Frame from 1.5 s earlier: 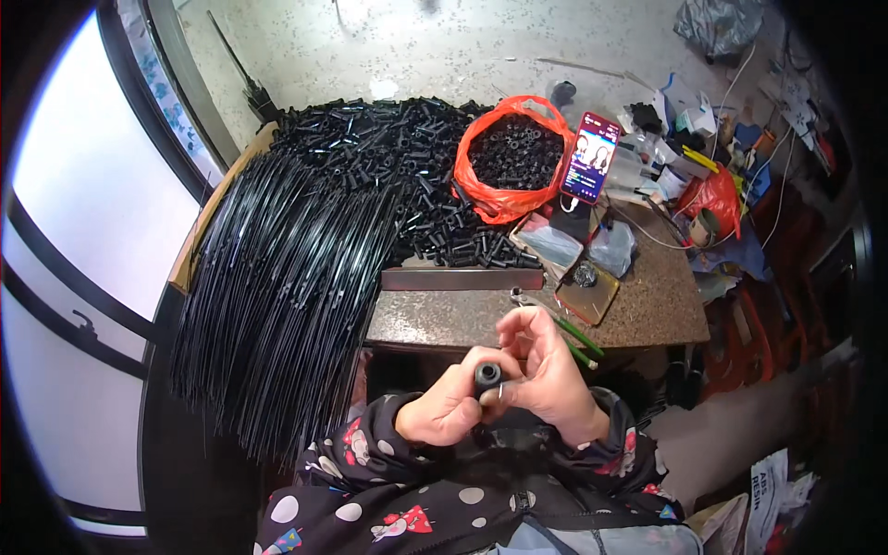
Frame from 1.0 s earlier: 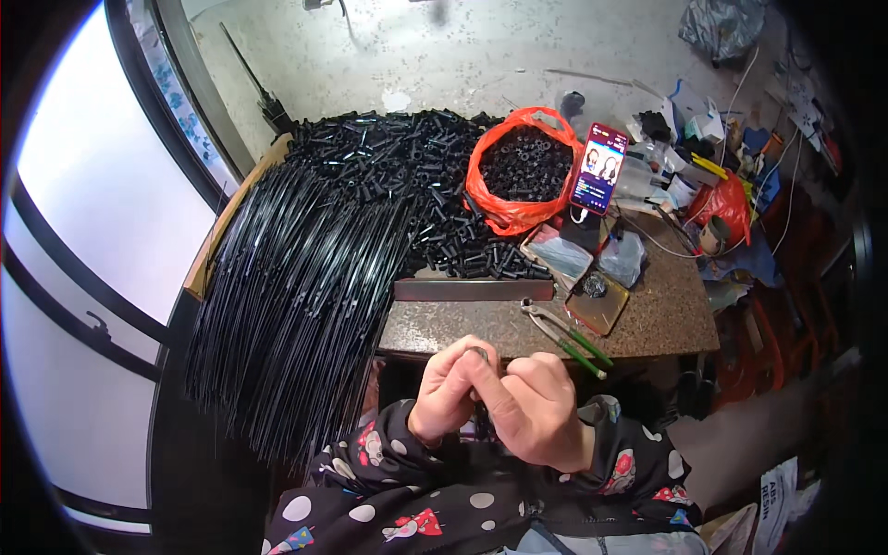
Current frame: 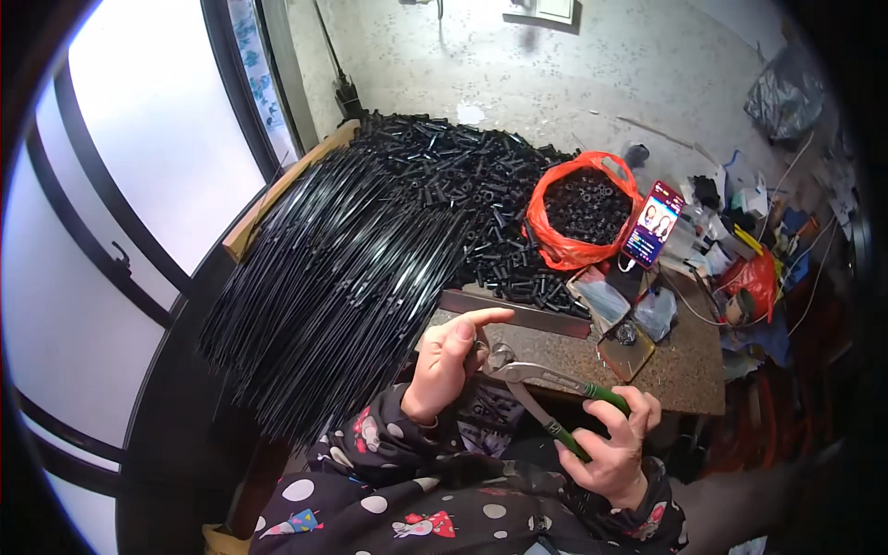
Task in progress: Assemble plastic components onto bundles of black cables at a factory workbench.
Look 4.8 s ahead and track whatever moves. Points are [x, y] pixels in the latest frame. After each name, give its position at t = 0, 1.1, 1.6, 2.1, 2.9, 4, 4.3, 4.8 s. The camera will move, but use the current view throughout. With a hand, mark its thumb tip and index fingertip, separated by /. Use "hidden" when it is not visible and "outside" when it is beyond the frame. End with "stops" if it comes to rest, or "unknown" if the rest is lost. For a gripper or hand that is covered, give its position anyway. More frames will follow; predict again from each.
green-handled pincers: [544, 397] [516, 431] [527, 421] [533, 427] [541, 422] [551, 401] [537, 430] [525, 426]
black rib bundle with plastic cap: [469, 350] [463, 364] [475, 359] [486, 362] [493, 358] [481, 367] [495, 367] [496, 375]
left hand: [465, 319]/[504, 315] [493, 366]/[511, 340] [505, 363]/[516, 341] [515, 422]/[525, 341] [540, 395]/[528, 323] [526, 418]/[524, 348] [542, 399]/[534, 353] [538, 381]/[531, 360]
right hand: [566, 452]/[582, 441] [520, 485]/[509, 489] [535, 469]/[526, 470] [543, 470]/[536, 474] [555, 461]/[535, 422] [575, 416]/[589, 388] [543, 465]/[524, 426] [504, 467]/[501, 459]

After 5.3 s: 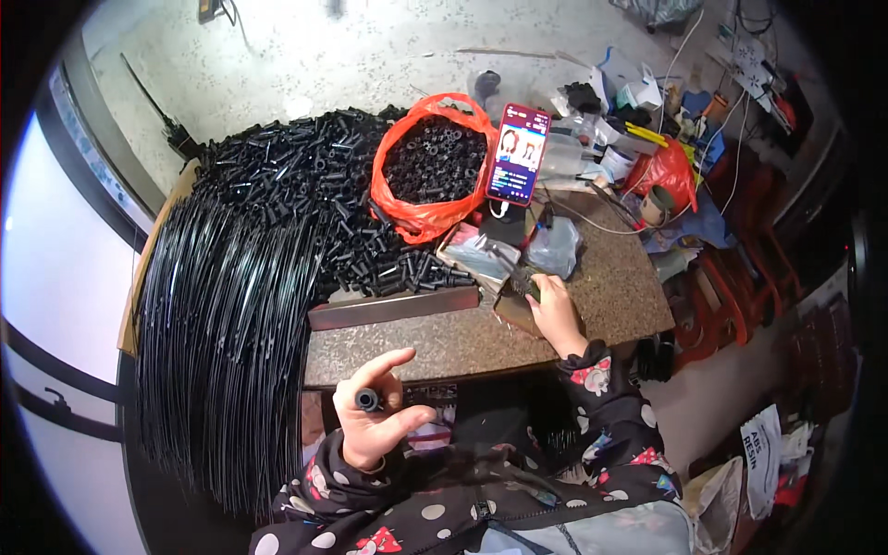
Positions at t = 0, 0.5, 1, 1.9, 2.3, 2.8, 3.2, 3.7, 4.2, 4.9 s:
green-handled pincers: [511, 271] [496, 288] [533, 262] [502, 380] [439, 409] [433, 440] [428, 433] [424, 416] [469, 340] [475, 342]
black rib bundle with plastic cap: [369, 401] [378, 378] [392, 416] [365, 445] [251, 434] [315, 425] [296, 423] [273, 443] [261, 456] [649, 273]
left hand: [430, 410]/[402, 350] [436, 389]/[421, 343] [457, 417]/[444, 367] [455, 430]/[403, 350] [351, 425]/[327, 337] [407, 412]/[390, 381] [393, 391]/[373, 362] [372, 399]/[351, 352] [314, 420]/[316, 358] [247, 361]/[239, 333]
right hand: [531, 296]/[535, 278] [527, 293]/[523, 284] [484, 311]/[493, 305] [422, 416]/[441, 397] [466, 446]/[465, 448] [477, 474]/[449, 450] [457, 459]/[436, 423] [447, 440]/[446, 431] [481, 360]/[496, 335] [641, 293]/[657, 274]

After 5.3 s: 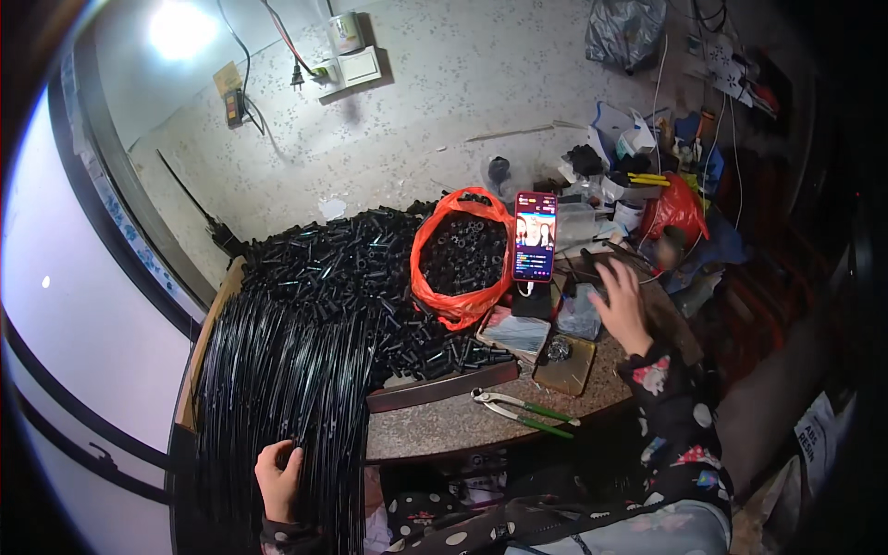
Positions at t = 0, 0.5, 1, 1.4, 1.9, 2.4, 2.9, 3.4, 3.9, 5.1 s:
bundle of thin black ribs: hidden hidden hidden hidden hidden [283, 431] [246, 353] [357, 300] [441, 374] [472, 418]
left hand: [298, 453]/[289, 445] [297, 460]/[285, 449] [290, 456]/[280, 445] [288, 457]/[280, 451] [288, 447]/[284, 446] [290, 439]/[287, 445] [247, 355]/[263, 375] [364, 303]/[376, 307] [443, 375]/[457, 368] [483, 453]/[483, 435]
right hand: [594, 295]/[601, 265] [548, 262]/[554, 227] [559, 275]/[565, 243] [542, 282]/[542, 252] [533, 350]/[525, 330] [533, 416]/[520, 411] [536, 412]/[525, 406] [545, 414]/[534, 406] [467, 452]/[461, 432] [476, 321]/[454, 339]

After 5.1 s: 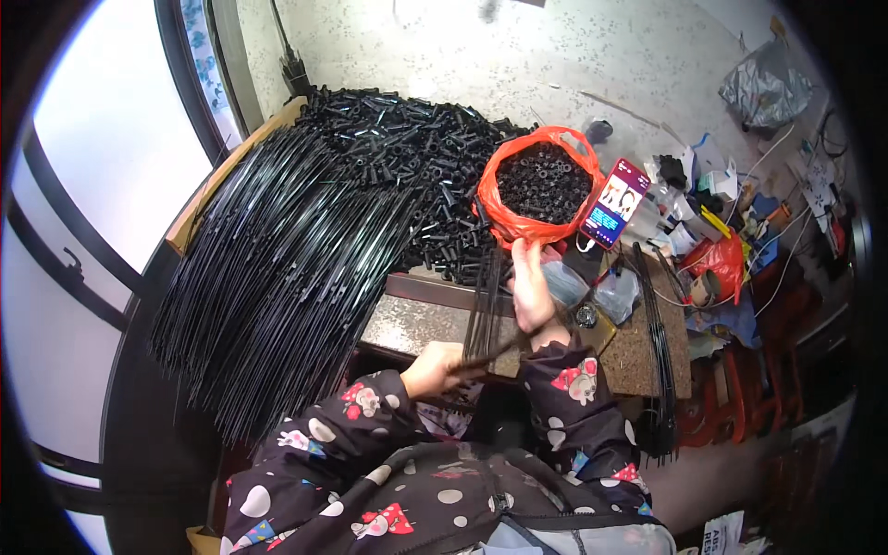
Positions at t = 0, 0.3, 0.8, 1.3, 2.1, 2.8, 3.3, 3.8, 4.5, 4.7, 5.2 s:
bundle of thin black ribs: [481, 340] [476, 352] [463, 360] [461, 350] [458, 344] [457, 337] [459, 336] [458, 335] [460, 334] [459, 333] [455, 329]
left hand: [477, 379]/[486, 361] [469, 382]/[474, 321] [463, 392]/[484, 382] [474, 387]/[496, 366] [485, 381]/[504, 363] [462, 389]/[475, 378] [464, 388]/[477, 377] [465, 389]/[476, 376] [458, 386]/[488, 371] [467, 382]/[491, 361] [487, 383]/[508, 364]
right hand: [529, 247]/[494, 256] [594, 326]/[498, 355] [515, 270]/[518, 248] [506, 307]/[478, 290] [479, 384]/[459, 343] [547, 287]/[553, 278] [545, 283]/[557, 274] [545, 285]/[551, 280] [469, 397]/[452, 350] [466, 359]/[461, 339] [508, 320]/[489, 265]

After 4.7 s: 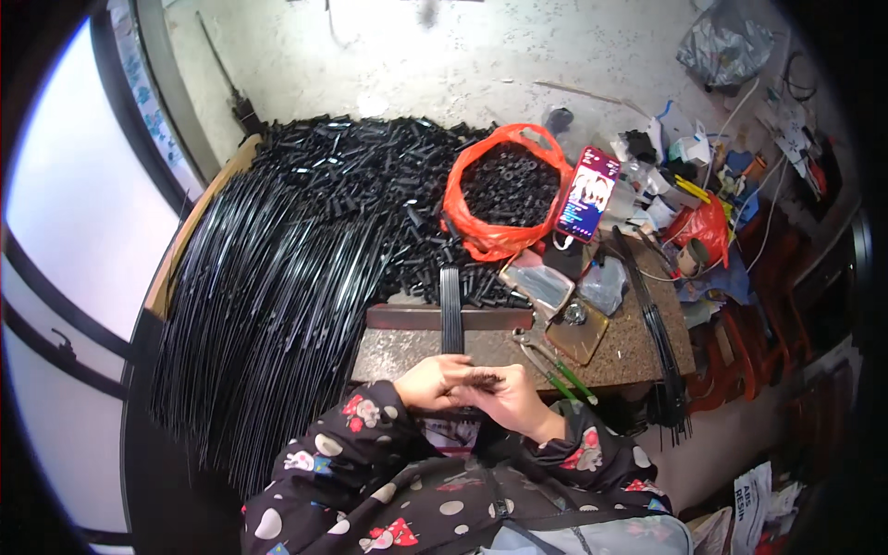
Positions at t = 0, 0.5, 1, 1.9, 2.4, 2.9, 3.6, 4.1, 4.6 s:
bundle of thin black ribs: [452, 358] [444, 363] [456, 346] [446, 358] [445, 358] [445, 362] [455, 377] [445, 383] [443, 403]
thin metal wire: hidden hidden hidden [512, 363] [514, 366] [503, 373] [484, 426] [476, 446] [435, 533]
left hand: [469, 403]/[490, 378] [486, 413]/[505, 391] [488, 394]/[503, 375] [496, 379]/[505, 365] [497, 385]/[504, 369] [502, 405]/[510, 382] [458, 412]/[462, 354] [442, 420]/[456, 376] [445, 429]/[457, 376]
right hand: [463, 387]/[454, 367] [497, 348]/[470, 290] [539, 289]/[542, 287] [531, 384]/[519, 364] [533, 385]/[521, 364] [519, 384]/[505, 369] [480, 429]/[468, 426] [538, 279]/[541, 276] [515, 265]/[519, 249]

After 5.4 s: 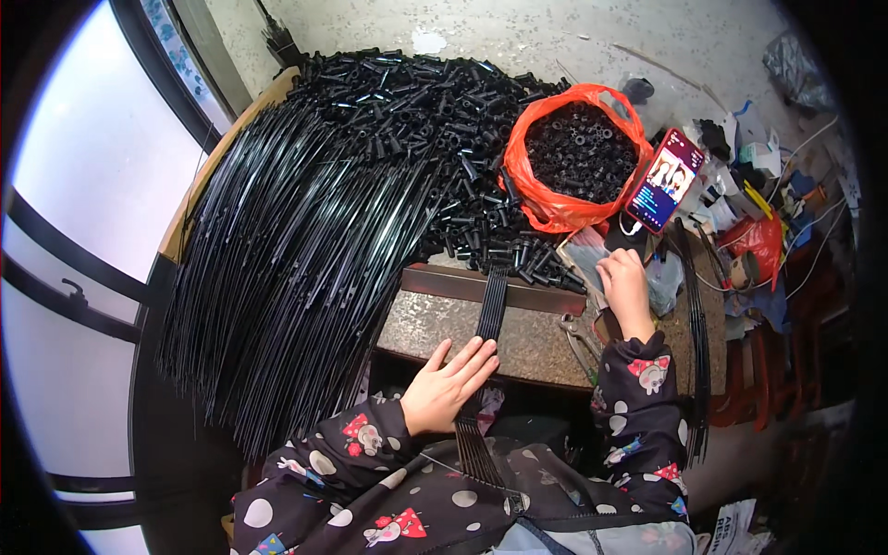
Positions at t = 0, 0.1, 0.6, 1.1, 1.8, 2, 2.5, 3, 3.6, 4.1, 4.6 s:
thin metal wire: [472, 477] [472, 485] [470, 488] [468, 492] [464, 504] [463, 507] [466, 491] [465, 518] [481, 476] [467, 485] hidden
right hand: [601, 269]/[604, 267] [593, 266]/[595, 262] [526, 302]/[521, 290] [554, 279]/[550, 272] [525, 285]/[519, 279] [525, 282]/[524, 277] [543, 288]/[536, 281] [532, 293]/[527, 289] [602, 270]/[605, 266] [594, 266]/[598, 263] [530, 290]/[527, 285]

